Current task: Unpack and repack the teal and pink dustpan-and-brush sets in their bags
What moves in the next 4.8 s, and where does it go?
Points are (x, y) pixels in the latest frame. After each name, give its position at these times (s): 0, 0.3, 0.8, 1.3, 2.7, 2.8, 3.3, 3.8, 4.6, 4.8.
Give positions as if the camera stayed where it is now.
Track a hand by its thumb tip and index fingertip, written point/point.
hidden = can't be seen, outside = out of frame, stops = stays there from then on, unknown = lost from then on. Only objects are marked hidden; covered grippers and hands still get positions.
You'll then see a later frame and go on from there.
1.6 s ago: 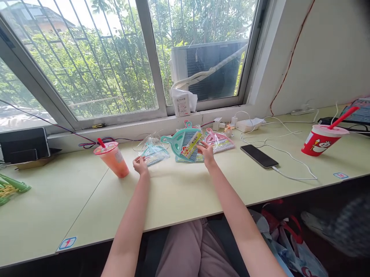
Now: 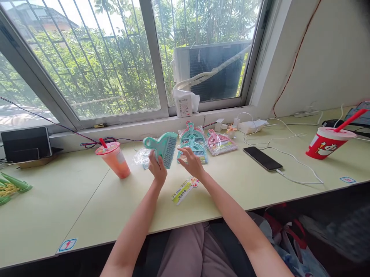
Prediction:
teal dustpan: (164, 148) (178, 154) (176, 153) (171, 162) (162, 160) (164, 170) (179, 169) (179, 172) (166, 154) (167, 153)
teal hand brush: (166, 148) (180, 154) (183, 157) hidden (180, 163) (177, 165) (179, 167) (179, 170) (167, 155) (169, 153)
yellow paper label card: (185, 190) (185, 190) (185, 190) (185, 190) (185, 190) (185, 190) (185, 190) (185, 190) (176, 195) (175, 194)
left hand: (159, 157)/(155, 150) (179, 164)/(175, 154) (167, 158)/(167, 150) (159, 153)/(162, 157) (159, 151)/(157, 147) (166, 153)/(167, 151) (174, 158)/(175, 154) (177, 161)/(175, 159) (161, 156)/(161, 153) (163, 158)/(161, 152)
right hand: (178, 159)/(177, 151) (177, 159)/(180, 151) (182, 155)/(186, 150) unknown

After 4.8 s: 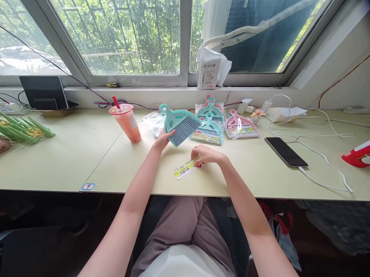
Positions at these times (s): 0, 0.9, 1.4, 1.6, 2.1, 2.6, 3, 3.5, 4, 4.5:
teal dustpan: (180, 125) (181, 127) (190, 125) (190, 125) (191, 128) (190, 125) (192, 126) (191, 125) (199, 125) (193, 129)
teal hand brush: (182, 126) (181, 129) (190, 125) (191, 125) (191, 127) (190, 125) (192, 125) (191, 125) (199, 123) (193, 128)
yellow paper label card: (187, 168) (194, 135) (200, 132) (200, 131) (196, 133) (196, 133) (198, 133) (196, 134) (205, 129) (199, 133)
left hand: (176, 130)/(174, 123) (177, 131)/(176, 124) (184, 133)/(182, 121) (186, 133)/(182, 121) (189, 132)/(186, 123) (190, 136)/(186, 122) (191, 136)/(187, 122) (191, 136)/(185, 122) (170, 130)/(170, 124) (174, 136)/(177, 131)
right hand: (195, 165)/(193, 160) (197, 134)/(196, 136) (198, 134)/(199, 136) (197, 134)/(199, 136) (194, 134)/(203, 135) (202, 130)/(210, 129) (198, 133)/(200, 132) (195, 134)/(199, 134) (201, 132)/(205, 132) (198, 136)/(202, 134)

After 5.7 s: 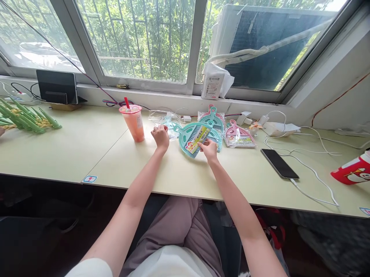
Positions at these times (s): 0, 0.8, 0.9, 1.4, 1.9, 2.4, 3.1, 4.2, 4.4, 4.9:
teal dustpan: (192, 138) (197, 129) (196, 129) (203, 127) (204, 126) (197, 126) (201, 130) (198, 127) stops
teal hand brush: (193, 137) (198, 128) (196, 128) (203, 126) (204, 125) (197, 126) (201, 131) (199, 127) stops
yellow paper label card: (198, 140) (204, 135) (203, 135) (207, 134) (209, 135) (204, 136) (208, 142) (204, 136) stops
clear plastic bag: (164, 123) (173, 114) (175, 111) (199, 121) (204, 124) (197, 126) (202, 130) (199, 127) stops
left hand: (165, 128)/(168, 129) (170, 123)/(159, 118) (170, 121)/(169, 118) (187, 128)/(192, 127) (198, 134)/(202, 136) (195, 137)/(193, 131) (202, 143)/(197, 130) (198, 138)/(194, 130) (200, 140)/(195, 131) (196, 138)/(193, 128)
right hand: (197, 143)/(199, 140) (202, 137)/(204, 136) (201, 137)/(203, 136) (205, 136)/(207, 135) (206, 136)/(209, 136) (203, 137)/(204, 136) (212, 136)/(208, 139) (201, 139)/(204, 136) stops

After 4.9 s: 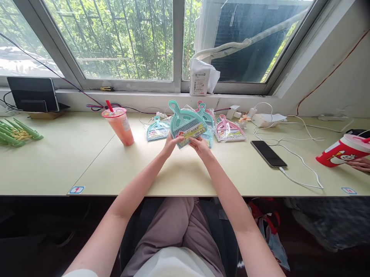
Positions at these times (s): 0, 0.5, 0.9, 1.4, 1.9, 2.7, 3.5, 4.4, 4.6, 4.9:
teal dustpan: (187, 125) (195, 123) (202, 123) (199, 125) (199, 127) (201, 125) (191, 126) (182, 125) (181, 128) (182, 130)
teal hand brush: (188, 125) (195, 123) (202, 123) (199, 124) (199, 126) (201, 125) (191, 126) (182, 124) (181, 127) (182, 129)
yellow paper label card: (191, 134) (197, 132) (203, 132) (199, 132) (200, 134) (201, 134) (193, 133) (184, 130) (183, 134) (184, 135)
clear plastic bag: (187, 125) (195, 125) (202, 125) (199, 126) (199, 128) (201, 127) (191, 128) (184, 127) (182, 130) (184, 131)
left hand: (185, 137)/(182, 128) (193, 144)/(192, 138) (192, 141)/(191, 142) (191, 141)/(190, 141) (189, 143)/(191, 141) (183, 132)/(182, 132) (188, 140)/(183, 133) (175, 136)/(173, 127) (172, 138)/(170, 133) (174, 139)/(174, 136)
right hand: (188, 137)/(191, 136) (194, 135)/(198, 135) (198, 133)/(200, 133) (195, 134)/(198, 133) (196, 135)/(199, 134) (196, 136)/(200, 135) (193, 138)/(196, 136) (214, 136)/(209, 127) (203, 136)/(201, 126) (195, 136)/(198, 128)

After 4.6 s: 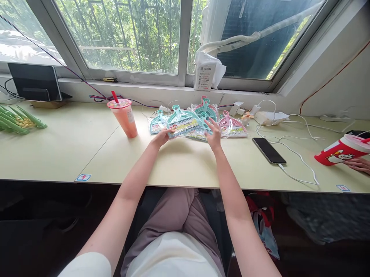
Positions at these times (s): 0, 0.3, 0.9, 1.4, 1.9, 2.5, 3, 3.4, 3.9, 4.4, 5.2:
teal dustpan: (184, 122) (186, 124) (190, 124) (192, 123) (194, 122) (191, 122) (190, 122) (193, 122) (245, 139) (239, 133) (231, 126)
teal hand brush: (184, 122) (186, 123) (190, 123) (192, 123) (194, 122) (191, 122) (190, 122) (193, 122) (245, 139) (239, 133) (231, 126)
yellow paper label card: (187, 129) (188, 129) (192, 131) (193, 133) (194, 131) (191, 131) (191, 132) (192, 133) (245, 150) (239, 142) (232, 133)
clear plastic bag: (186, 124) (187, 125) (191, 125) (192, 125) (194, 123) (191, 123) (190, 123) (193, 124) (245, 140) (239, 134) (231, 127)
left hand: (175, 132)/(174, 126) (178, 133)/(177, 130) (184, 139)/(185, 134) (185, 138)/(185, 129) (185, 131)/(184, 128) (181, 128)/(180, 130) (177, 127)/(178, 130) (179, 126)/(179, 133) (185, 128)/(189, 136) (185, 133)/(185, 139) (155, 126)/(152, 123)
right hand: (206, 130)/(205, 121) (198, 131)/(202, 123) (203, 127)/(203, 126) (203, 130)/(205, 126) (204, 131)/(209, 128) (200, 130)/(203, 128) unknown

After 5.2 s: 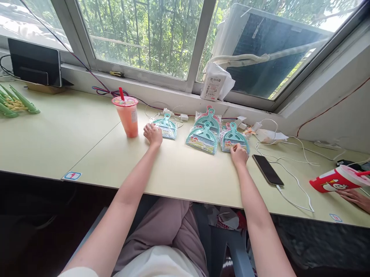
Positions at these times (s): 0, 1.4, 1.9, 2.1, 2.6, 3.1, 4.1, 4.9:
bagged teal dustpan-and-brush set: (165, 127) (166, 126) (168, 128) (168, 129) (170, 115) (183, 121) (188, 129) (184, 142)
left hand: (158, 128)/(155, 125) (156, 130)/(152, 126) (156, 131)/(155, 128) (159, 129)/(158, 128) (167, 132)/(168, 124) (175, 136)/(177, 127) (175, 132)/(179, 133) (170, 124)/(169, 124)
right hand: (233, 148)/(234, 146) (239, 150)/(241, 142) (233, 145)/(240, 139) (230, 145)/(233, 138) (192, 138)/(189, 130) (181, 139)/(181, 141) (194, 132)/(197, 133) (190, 139)/(193, 133)

